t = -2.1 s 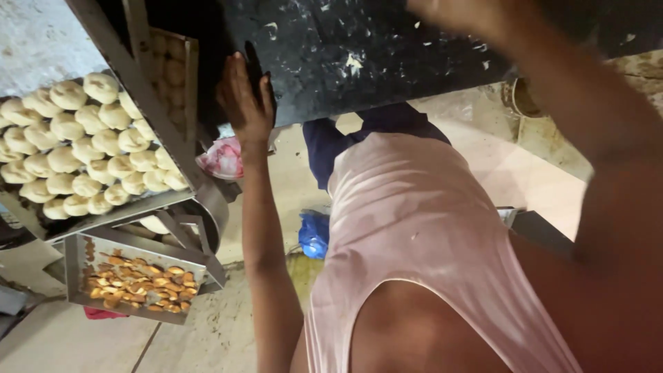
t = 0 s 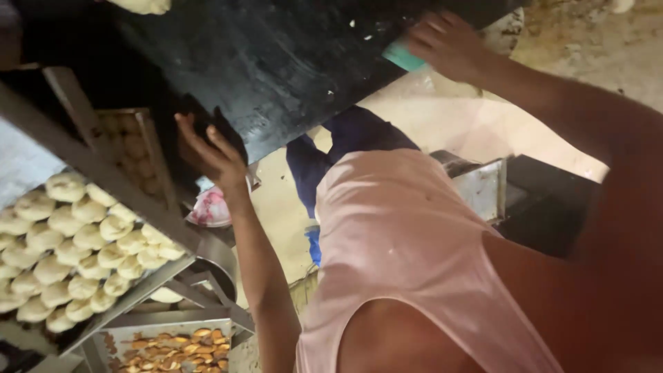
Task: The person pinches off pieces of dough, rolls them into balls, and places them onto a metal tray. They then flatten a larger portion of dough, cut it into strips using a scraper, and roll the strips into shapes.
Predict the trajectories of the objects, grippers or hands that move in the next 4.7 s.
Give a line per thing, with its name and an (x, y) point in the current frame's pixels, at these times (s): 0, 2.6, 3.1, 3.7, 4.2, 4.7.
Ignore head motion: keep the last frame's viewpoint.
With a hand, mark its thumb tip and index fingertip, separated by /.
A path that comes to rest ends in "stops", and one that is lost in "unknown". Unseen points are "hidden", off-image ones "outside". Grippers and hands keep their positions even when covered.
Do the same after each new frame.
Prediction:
teal plastic dough scraper: (406, 56) hidden outside outside stops
large mass of dough: (140, 5) (140, 5) (140, 5) outside outside outside
left hand: (210, 130)/(177, 119) (189, 129)/(156, 122) (171, 106)/(147, 97) outside (189, 8)/outside (249, 64)/(226, 23)

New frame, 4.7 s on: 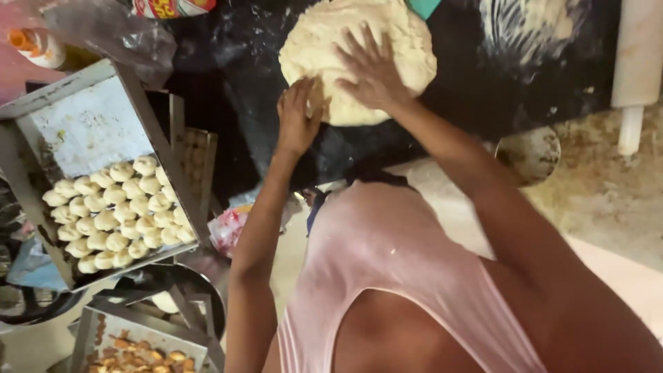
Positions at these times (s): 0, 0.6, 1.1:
large mass of dough: (357, 60) (348, 51) (351, 66)
left hand: (321, 107)/(316, 76) (318, 88)/(312, 72) (342, 39)/(307, 7)
right hand: (340, 71)/(340, 31) (321, 6)/outside (345, 9)/outside

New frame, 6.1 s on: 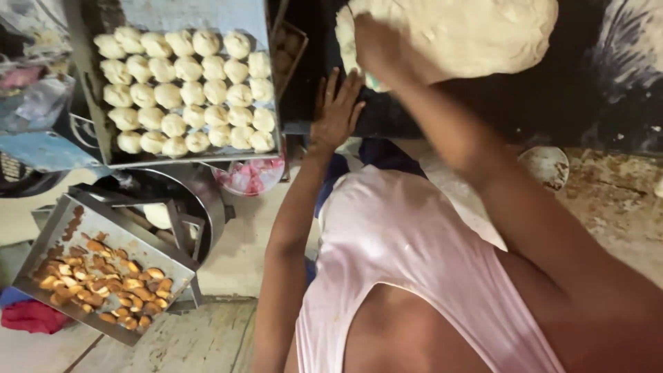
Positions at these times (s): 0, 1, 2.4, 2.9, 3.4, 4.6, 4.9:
teal plastic dough scraper: (374, 80) hidden (388, 33) (400, 5) hidden (638, 100) (656, 68)
long dough strip: (348, 44) hidden (502, 113) (483, 107) (480, 92) (579, 134) (579, 134)
small dough piece: hidden hidden hidden hidden hidden (464, 88) (482, 78)
left hand: (365, 103)/(363, 73) (351, 100)/(335, 78) (453, 121)/(452, 111) (434, 110)/(439, 98) (422, 97)/(418, 91) (466, 97)/(465, 78) (490, 86)/(489, 57)

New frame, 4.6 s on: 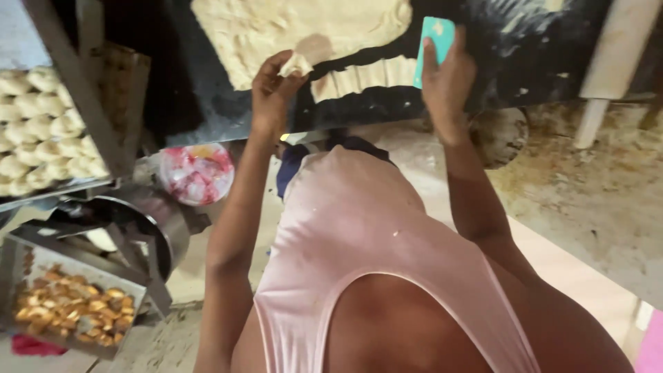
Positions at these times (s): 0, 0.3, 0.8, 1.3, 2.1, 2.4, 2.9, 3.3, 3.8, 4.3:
teal plastic dough scraper: (435, 50) (398, 12) (246, 60) stops
small dough piece: (295, 66) (298, 53) (263, 62) (205, 79) (76, 93) (100, 87) hidden hidden hidden hidden
small dough piece: hidden (321, 106) (321, 106) (321, 106) (321, 106) (321, 106) (384, 98) (292, 95) (369, 88) (405, 92)
left hand: (299, 75)/(294, 56) (308, 59)/(297, 29) (266, 62)/(265, 40) (209, 87)/(200, 56) (150, 88)/(149, 77) (172, 92)/(165, 72) (369, 128)/(372, 104) (315, 111)/(305, 88) (386, 96)/(383, 80) (409, 96)/(415, 74)
right hand: (416, 51)/(439, 32) (405, 1)/outside (274, 60)/(266, 45) (231, 110)/(210, 101) unknown

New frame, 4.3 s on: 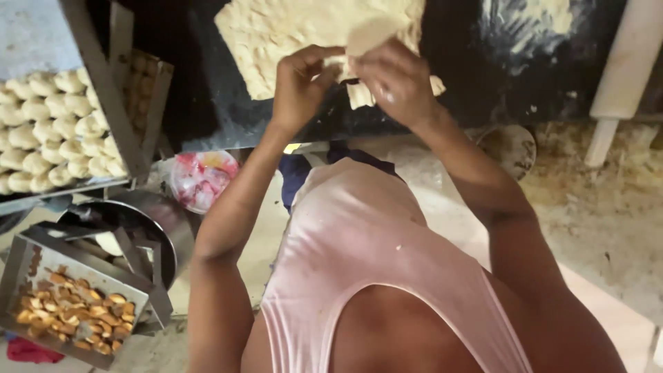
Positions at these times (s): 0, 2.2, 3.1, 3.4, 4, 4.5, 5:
small dough piece: (340, 66) (27, 104) stops
small dough piece: (359, 95) (359, 95) (359, 95) (359, 95) (386, 113) (346, 122) (307, 103)
left hand: (341, 70)/(345, 45) (98, 114)/(72, 86) (306, 121)/(296, 91) (315, 121)/(302, 89) (299, 68)/(274, 12) (346, 115)/(348, 108) (306, 99)/(308, 92)

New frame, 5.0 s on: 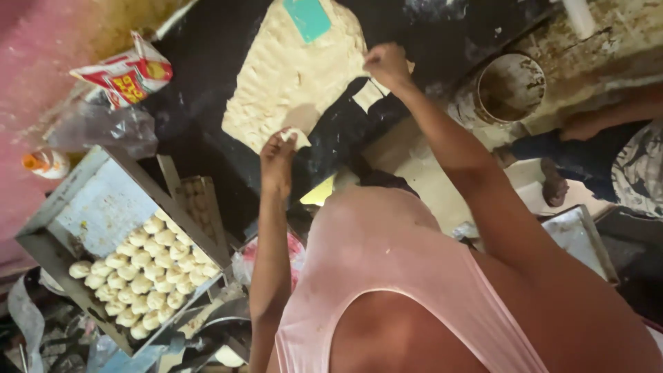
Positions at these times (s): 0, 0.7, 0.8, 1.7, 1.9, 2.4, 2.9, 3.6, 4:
small dough piece: (293, 138) (354, 89) (364, 92) (337, 90) (323, 103) (224, 187) (111, 237) (140, 254) (161, 265)
small dough piece: (367, 96) (367, 96) (367, 96) (367, 96) (367, 96) (367, 96) (367, 96) (416, 107) (394, 120)
left hand: (293, 135)/(293, 128) (356, 103)/(354, 86) (357, 97)/(355, 76) (334, 99)/(320, 68) (317, 112)/(312, 82) (241, 174)/(229, 151) (139, 281)/(103, 284) (147, 242)/(124, 225) (386, 149)/(370, 120)
right hand: (367, 69)/(369, 66) (365, 108)/(362, 93) (363, 111)/(358, 91) (344, 95)/(336, 88) (337, 116)/(324, 105) (250, 167)/(223, 149) (97, 217)/(85, 209) (412, 114)/(414, 108) (399, 106)/(390, 97)

